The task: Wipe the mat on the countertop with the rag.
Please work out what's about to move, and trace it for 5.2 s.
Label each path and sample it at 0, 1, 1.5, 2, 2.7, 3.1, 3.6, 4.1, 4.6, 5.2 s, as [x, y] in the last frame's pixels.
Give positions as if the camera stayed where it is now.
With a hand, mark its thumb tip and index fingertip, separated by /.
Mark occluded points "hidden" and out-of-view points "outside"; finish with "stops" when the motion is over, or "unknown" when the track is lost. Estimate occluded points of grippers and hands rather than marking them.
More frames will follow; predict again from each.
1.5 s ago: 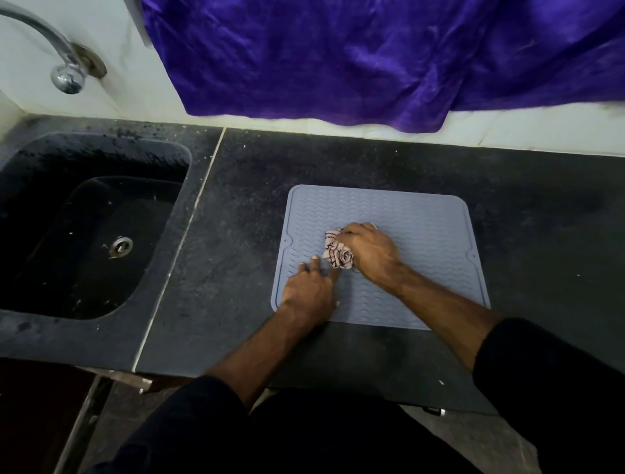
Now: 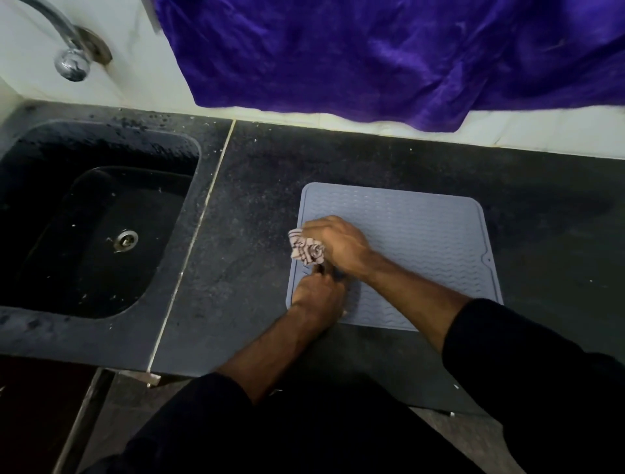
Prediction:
striped crumpled rag: [308, 246] [317, 257] [306, 272] [308, 280] [363, 284] [376, 280] [399, 280] [421, 282] [423, 277] [412, 278]
left hand: [342, 303]/[335, 278] [299, 268]/[300, 235] [295, 274]/[293, 226] [290, 277]/[295, 231] [294, 280]/[299, 234] [291, 280]/[302, 239] [289, 281]/[303, 238] [345, 307]/[347, 262] stops
right hand: [311, 248]/[304, 233] [324, 265]/[317, 244] [309, 276]/[309, 264] [319, 281]/[313, 272] [372, 290]/[366, 272] [385, 286]/[377, 269] [414, 287]/[409, 270] [429, 289]/[420, 265] [436, 289]/[429, 264] [423, 289]/[412, 260]

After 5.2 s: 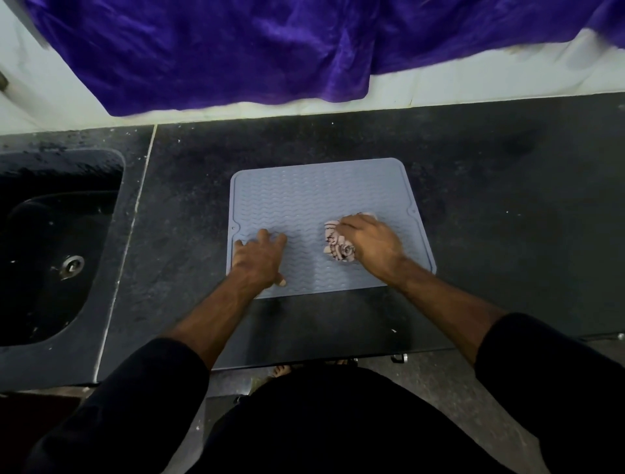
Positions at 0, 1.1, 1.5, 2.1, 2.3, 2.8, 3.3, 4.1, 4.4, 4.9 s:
striped crumpled rag: [342, 240] [364, 241] [366, 239] [385, 239] [392, 237] [390, 247] [382, 251] [398, 256] [379, 260] [382, 263]
right hand: [353, 248]/[338, 224] [377, 246]/[363, 225] [373, 246]/[364, 222] [393, 246]/[384, 223] [401, 242]/[395, 224] [396, 257]/[391, 233] [389, 261]/[381, 234] [412, 259]/[399, 239] [394, 264]/[372, 244] [399, 269]/[376, 253]

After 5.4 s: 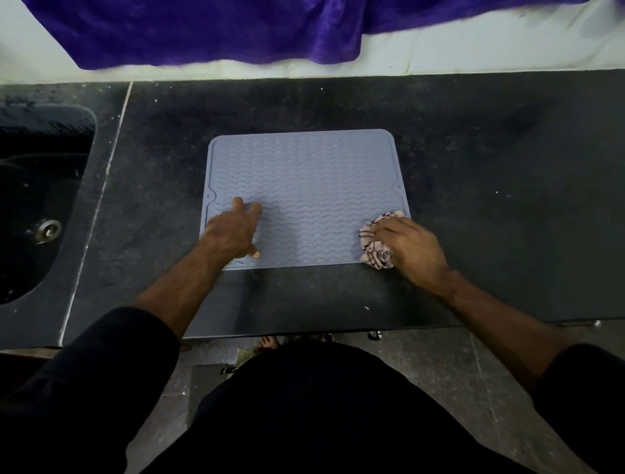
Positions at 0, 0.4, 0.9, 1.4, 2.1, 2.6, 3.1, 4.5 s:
striped crumpled rag: [378, 242] [380, 245] [356, 242] [349, 241] [309, 236] [300, 231] [299, 224] [281, 233]
left hand: [257, 257]/[256, 213] [256, 257]/[256, 213] [255, 258]/[254, 214] [256, 256]/[253, 214] [256, 255]/[257, 209] [256, 255]/[256, 208] [256, 255]/[256, 211] [234, 242]/[243, 197]
right hand: [398, 248]/[378, 234] [394, 251]/[379, 234] [369, 245]/[351, 225] [361, 246]/[345, 225] [327, 239]/[306, 223] [317, 235]/[300, 216] [306, 228]/[294, 212] [289, 237]/[271, 222]

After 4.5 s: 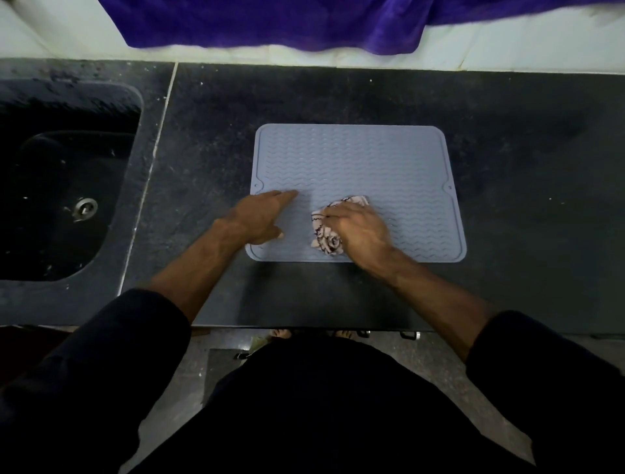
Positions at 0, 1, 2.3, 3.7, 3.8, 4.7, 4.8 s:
striped crumpled rag: [331, 228] [335, 247] [309, 242] [270, 242] [287, 242] [277, 236] [291, 235]
left hand: [281, 233]/[292, 188] [259, 215]/[283, 193] [261, 205]/[284, 193] stops
right hand: [340, 232]/[321, 216] [345, 248]/[329, 236] [319, 240]/[304, 229] [274, 246]/[259, 231] [294, 245]/[279, 229] [287, 235]/[276, 218] [306, 233]/[294, 214]

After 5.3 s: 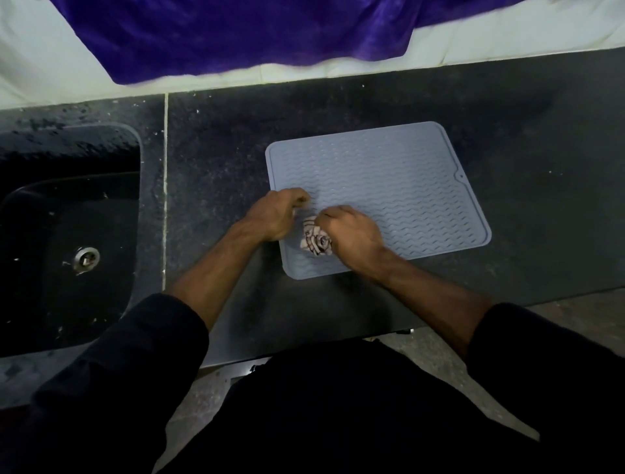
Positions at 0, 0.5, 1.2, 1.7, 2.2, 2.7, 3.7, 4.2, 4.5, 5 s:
striped crumpled rag: [317, 237] [334, 222] [374, 212] [457, 157] [436, 131] [431, 137] [455, 178] [470, 207] [486, 239] [489, 239]
left hand: [292, 216]/[306, 197] [286, 216]/[293, 207] [302, 212]/[293, 203] [380, 193]/[372, 158] [417, 173]/[411, 113] [413, 177]/[420, 113] [407, 177]/[415, 126] [407, 178]/[413, 127] [408, 178]/[413, 127] [404, 168]/[394, 135]
right hand: [331, 234]/[320, 219] [350, 228]/[341, 205] [383, 220]/[377, 197] [455, 159]/[455, 150] [440, 135]/[438, 117] [436, 138]/[429, 124] [456, 181]/[452, 161] [474, 217]/[464, 193] [497, 255]/[484, 231] [500, 246]/[483, 217]

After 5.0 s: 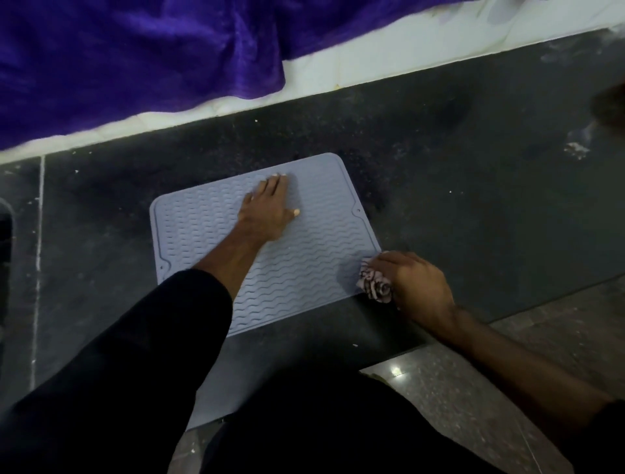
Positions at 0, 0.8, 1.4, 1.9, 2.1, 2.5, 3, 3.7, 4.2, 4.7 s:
striped crumpled rag: [376, 281] [161, 212] [162, 217] [167, 279] [177, 300] [166, 284] [176, 323] [211, 328] [204, 283] [266, 255]
left hand: [296, 208]/[282, 173] [116, 213]/[112, 216] [142, 207]/[143, 204] [154, 207]/[145, 203] [149, 205]/[139, 197] [167, 246]/[155, 205] [167, 245]/[153, 205] [195, 298]/[181, 238] [195, 298]/[177, 234] [192, 299]/[176, 235]
right hand: [387, 288]/[369, 258] [179, 215]/[156, 195] [166, 223]/[156, 203] [166, 291]/[162, 272] [184, 310]/[170, 294] [166, 291]/[160, 274] [189, 336]/[170, 328] [225, 344]/[204, 335] [226, 290]/[202, 273] [279, 255]/[259, 242]

